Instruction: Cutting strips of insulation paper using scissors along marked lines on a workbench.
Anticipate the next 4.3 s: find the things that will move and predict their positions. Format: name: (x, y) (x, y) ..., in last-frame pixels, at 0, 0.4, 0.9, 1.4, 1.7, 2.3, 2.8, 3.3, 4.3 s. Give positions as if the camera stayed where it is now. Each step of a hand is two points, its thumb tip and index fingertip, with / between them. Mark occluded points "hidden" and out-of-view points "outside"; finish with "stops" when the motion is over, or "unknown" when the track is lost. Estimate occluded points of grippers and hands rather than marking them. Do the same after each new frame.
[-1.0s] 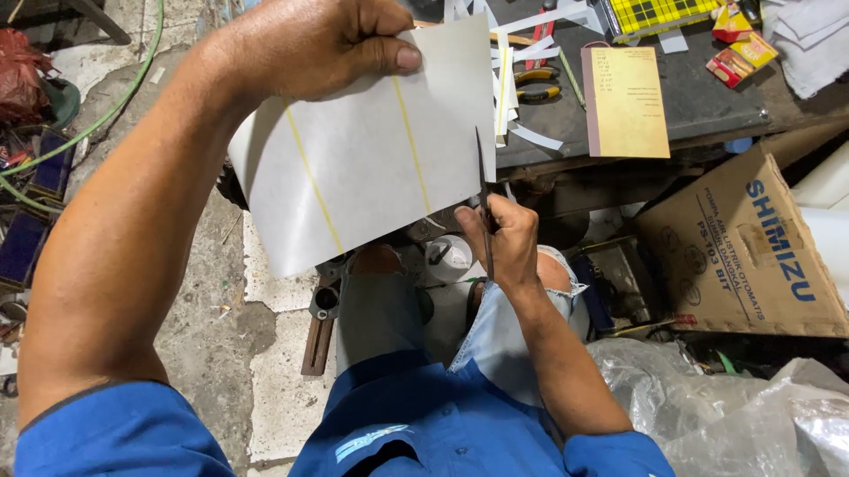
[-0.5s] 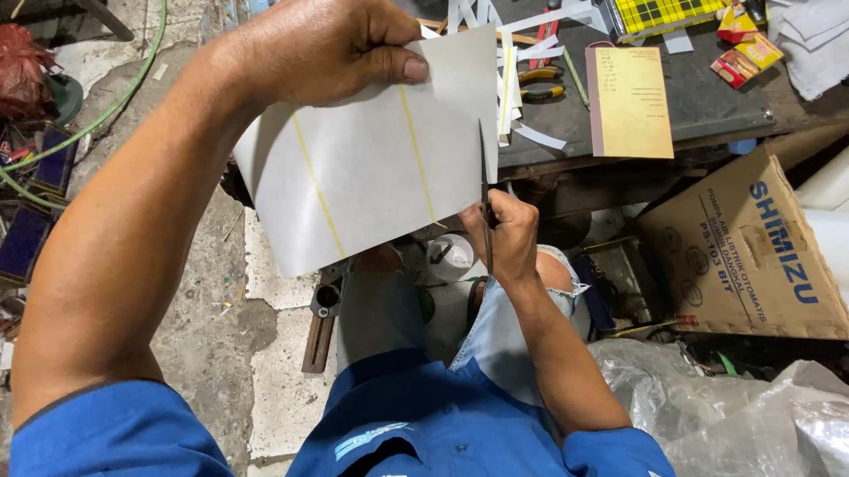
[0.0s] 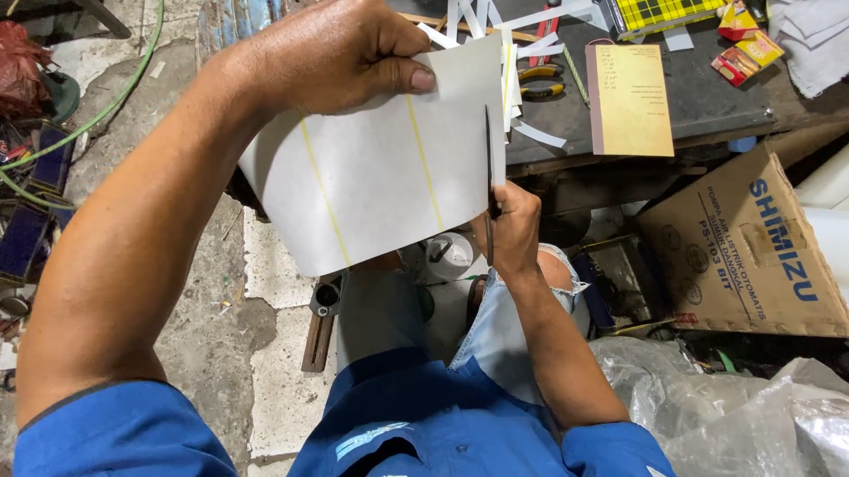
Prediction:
white insulation paper sheet with yellow lines: (381, 162) (382, 165) (382, 170) (387, 179) (388, 182) (390, 179) (391, 175) (433, 135) hidden
dark metal scissors: (490, 183) (492, 177) (491, 174) (494, 172) (494, 168) (496, 161) (504, 147) (565, 148) (654, 285)
left hand: (430, 83)/(379, 80) (434, 90)/(380, 86) (441, 95)/(383, 87) (447, 108)/(391, 97) (451, 110)/(395, 99) (453, 109)/(404, 97) (452, 105)/(415, 100) (418, 142)/(431, 92) (266, 112)/(275, 87)
right hand: (465, 196)/(496, 222) (473, 192)/(497, 216) (481, 202)/(496, 214) (483, 196)/(501, 212) (483, 195)/(499, 213) (476, 185)/(475, 198) (486, 168)/(478, 194) (517, 162)/(547, 167) (639, 279)/(671, 305)

